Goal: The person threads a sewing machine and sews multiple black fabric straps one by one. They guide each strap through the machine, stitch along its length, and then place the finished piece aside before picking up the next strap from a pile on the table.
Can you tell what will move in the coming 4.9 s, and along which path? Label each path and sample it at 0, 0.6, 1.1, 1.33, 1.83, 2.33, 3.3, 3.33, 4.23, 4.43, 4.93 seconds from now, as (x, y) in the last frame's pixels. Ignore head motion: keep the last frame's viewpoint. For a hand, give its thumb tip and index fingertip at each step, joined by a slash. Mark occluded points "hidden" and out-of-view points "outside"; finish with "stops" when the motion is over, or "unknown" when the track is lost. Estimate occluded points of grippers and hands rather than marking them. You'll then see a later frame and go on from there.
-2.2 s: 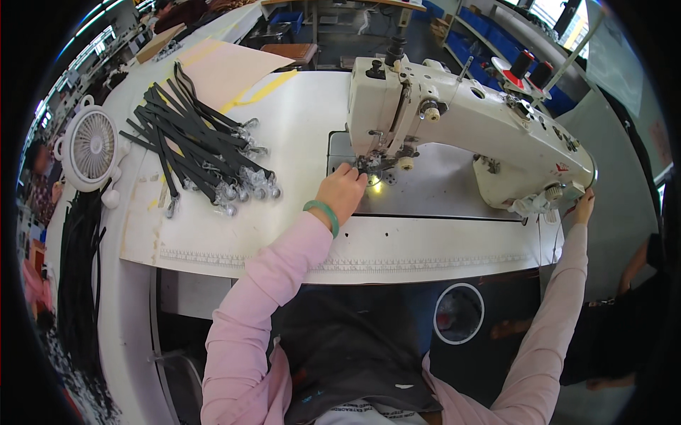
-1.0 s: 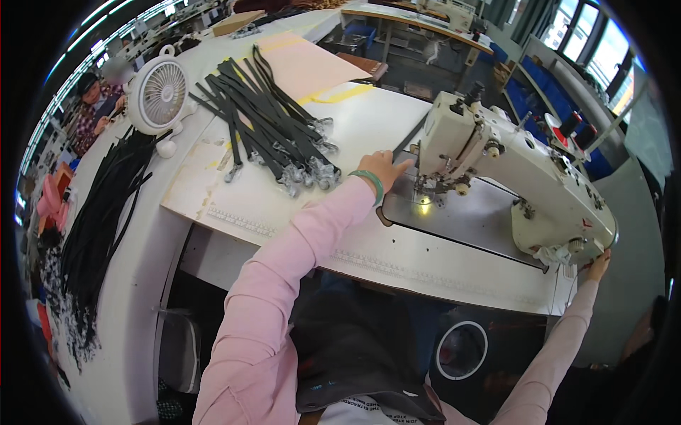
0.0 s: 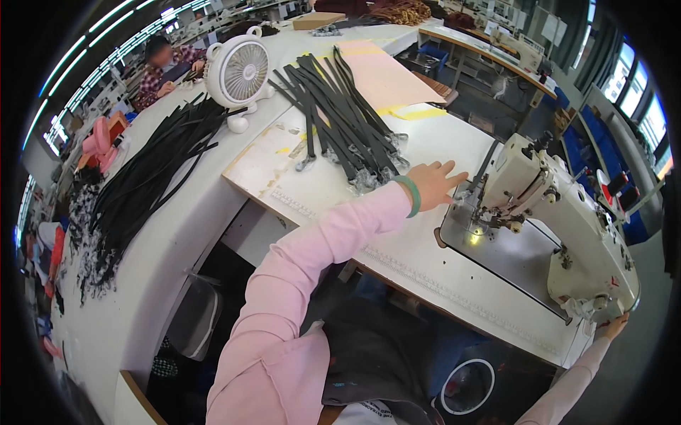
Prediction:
black strap with metal clasp: (310, 125) (306, 128) (350, 197) (428, 323) (430, 311) (423, 293) stops
metal thread snips on a cord: hidden (542, 336) (420, 318) (418, 355) (431, 332) hidden hidden hidden hidden hidden hidden
left hand: (445, 194)/(461, 172) (298, 186)/(306, 183) (395, 309)/(411, 305) (430, 240)/(445, 233) (427, 257)/(451, 237) (459, 241)/(465, 224) (455, 239)/(468, 229) (454, 239)/(467, 228) (460, 238)/(473, 227) (459, 238)/(471, 226) (455, 235)/(467, 224)
right hand: (626, 313)/(624, 309) (552, 330)/(536, 319) (413, 323)/(390, 311) (413, 359)/(395, 364) (419, 324)/(409, 326) (624, 338)/(626, 334) (638, 302)/(634, 302) (634, 307)/(630, 306) (647, 304)/(645, 306) (628, 318)/(625, 316) (638, 301)/(635, 302)

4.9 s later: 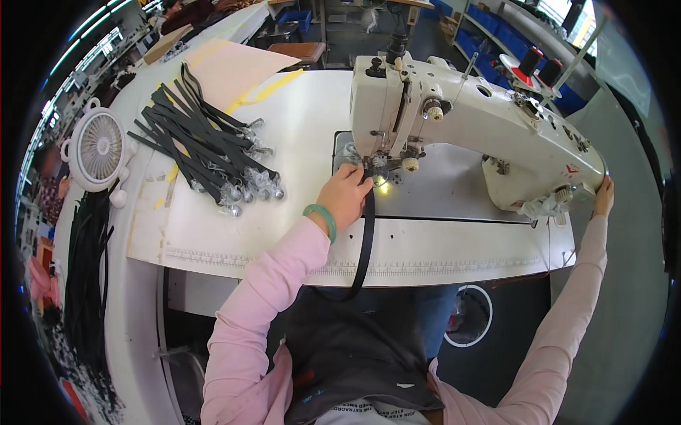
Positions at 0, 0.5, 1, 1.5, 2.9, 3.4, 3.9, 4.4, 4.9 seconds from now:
black strap with metal clasp: hidden hidden hidden hidden hidden hidden hidden (364, 95) (334, 119)
black strap with metal clasp: (361, 274) (364, 273) (359, 274) (357, 275) (373, 276) (377, 266) (376, 251) (380, 237) (379, 256)
metal thread snips on a cord: hidden hidden hidden hidden hidden (390, 264) (389, 268) (407, 249) (375, 174)
sewing machine handwheel: (603, 172) (611, 184) (603, 172) (602, 172) (608, 178) stops
left hand: (360, 196)/(368, 178) (364, 197)/(374, 182) (358, 196)/(371, 181) (357, 197)/(367, 179) (362, 204)/(370, 192) (359, 204)/(368, 194) (338, 168)/(354, 161) (368, 105)/(365, 98) (329, 201)/(328, 171)
right hand: (607, 174)/(603, 174) (593, 203)/(590, 200) (609, 161)/(608, 160) (608, 162)/(607, 166) (603, 196)/(597, 190) (381, 262)/(375, 251) (382, 261)/(376, 250) (397, 248)/(386, 228) (378, 190)/(377, 180)

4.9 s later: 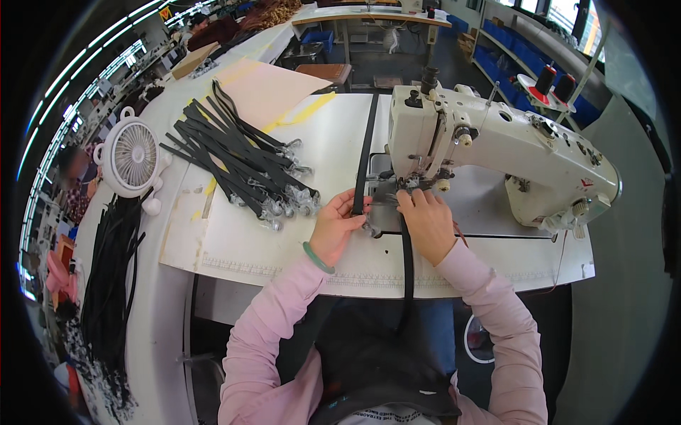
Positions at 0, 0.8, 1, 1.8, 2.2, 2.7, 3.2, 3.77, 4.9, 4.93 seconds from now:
black strap with metal clasp: (367, 143) (367, 128) (286, 105) (135, 250) stops
black strap with metal clasp: (409, 271) (420, 258) (421, 257) (417, 263) (421, 237) (409, 207) (420, 199) (411, 208) (396, 235) (396, 239)
metal thread snips on a cord: (404, 194) (428, 253) (430, 248) hidden hidden hidden hidden hidden (412, 266) (412, 268)
left hand: (362, 220)/(360, 192) (342, 188)/(342, 168) (203, 169)/(202, 160) (379, 254)/(381, 248) (418, 223)/(415, 208) (424, 222)/(423, 198) (425, 221)/(424, 198) (426, 220)/(425, 197) (385, 221)/(385, 201) (385, 222)/(385, 202)
right hand: (407, 210)/(406, 200) (424, 245)/(414, 240) (426, 241)/(414, 237) (416, 250)/(410, 246) (419, 255)/(415, 249) (413, 254)/(408, 249) unknown

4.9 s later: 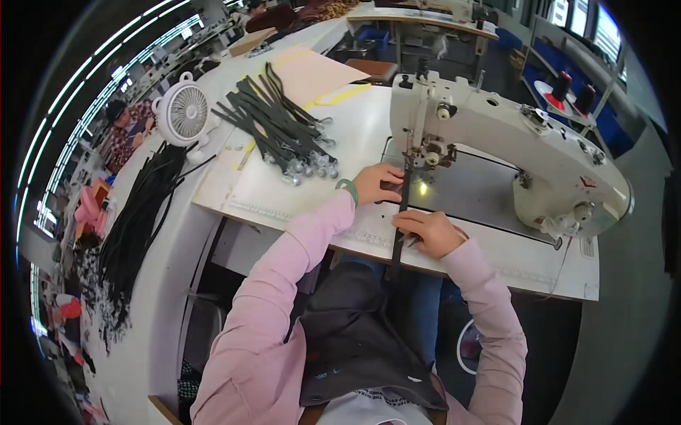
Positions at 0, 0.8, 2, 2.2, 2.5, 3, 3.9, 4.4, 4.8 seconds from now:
black strap with metal clasp: (402, 212) (409, 208) (408, 210) (410, 203) (408, 202) (405, 201) (409, 198) (412, 182) (413, 172)
metal thread snips on a cord: (410, 239) (410, 256) (409, 256) (408, 256) (405, 254) (404, 255) (412, 255) (419, 236) (422, 214)
left hand: (397, 198)/(401, 181) (402, 208)/(411, 188) (402, 207)/(408, 190) (401, 207)/(409, 189) (400, 208)/(408, 189) (399, 208)/(407, 187) (403, 209)/(410, 189) stops
right hand: (425, 242)/(407, 228) (412, 250)/(405, 241) (406, 249)/(403, 239) (405, 249)/(403, 239) (404, 248)/(403, 239) (404, 249)/(401, 239) (417, 249)/(407, 237) (428, 233)/(417, 222) (428, 211)/(418, 202)

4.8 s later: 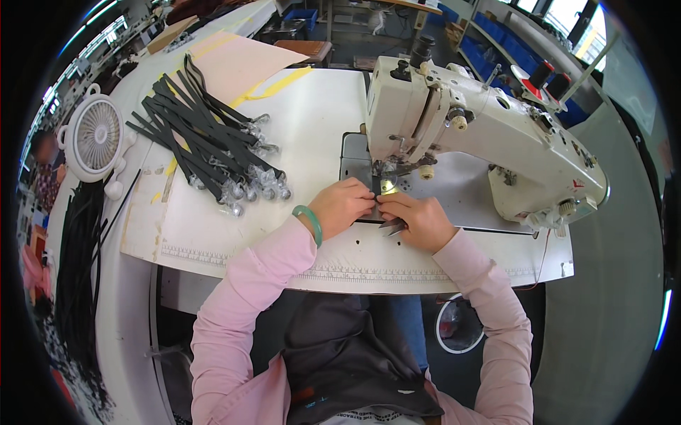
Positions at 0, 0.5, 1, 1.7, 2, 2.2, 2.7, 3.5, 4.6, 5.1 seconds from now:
black strap with metal clasp: (376, 175) (373, 164) (360, 122) (345, 102) (314, 118) (315, 117) (317, 113) (314, 120) (322, 159) (326, 196)
metal thread snips on a cord: (394, 225) (424, 241) (600, 204) hidden hidden hidden hidden hidden hidden (451, 259)
left hand: (367, 213)/(373, 202) (364, 187)/(368, 181) (363, 164)/(366, 159) (364, 170)/(359, 167) (365, 180)/(359, 178) (365, 178)/(361, 175) (366, 177)/(364, 173) (365, 172)/(362, 168) (374, 224)/(375, 217) (373, 254)/(375, 247)
right hand: (399, 221)/(388, 213) (421, 228)/(418, 217) (595, 185)/(594, 175) (605, 195)/(599, 198) (602, 197)/(596, 198) (597, 206)/(591, 200) (596, 206)/(592, 204) (611, 179)/(608, 181) (606, 217)/(599, 211) (445, 252)/(439, 244)

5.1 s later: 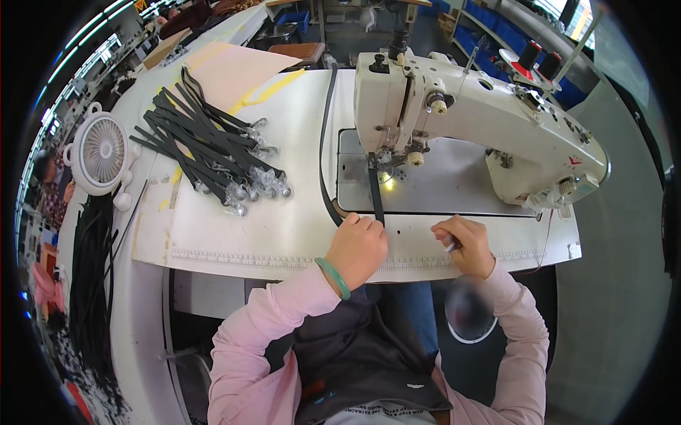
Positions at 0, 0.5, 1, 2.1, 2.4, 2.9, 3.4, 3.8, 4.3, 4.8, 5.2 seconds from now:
black strap with metal clasp: (325, 191) (342, 270) (390, 299) (382, 274) (378, 272) (381, 241) (379, 222) (378, 210) (378, 206) (377, 202) (375, 187)
metal thread snips on a cord: (451, 244) (392, 241) (395, 252) (394, 268) (391, 264) (394, 265) (394, 265) (394, 267) (395, 267) (399, 281) (411, 265)
left hand: (374, 244)/(376, 238) (381, 298)/(380, 295) (383, 352)/(387, 332) (368, 215)/(371, 196) (366, 214)/(368, 192) (369, 214)/(373, 205) (368, 213)/(371, 199) (369, 213)/(369, 194) stops
right hand: (445, 238)/(438, 230) (386, 236)/(378, 227) (390, 245)/(385, 238) (392, 261)/(384, 250) (386, 259)/(382, 248) (390, 258)/(383, 248) (388, 258)/(383, 246) (388, 261)/(384, 250) (389, 260)/(385, 251) (396, 272)/(387, 262) (414, 258)/(390, 245)

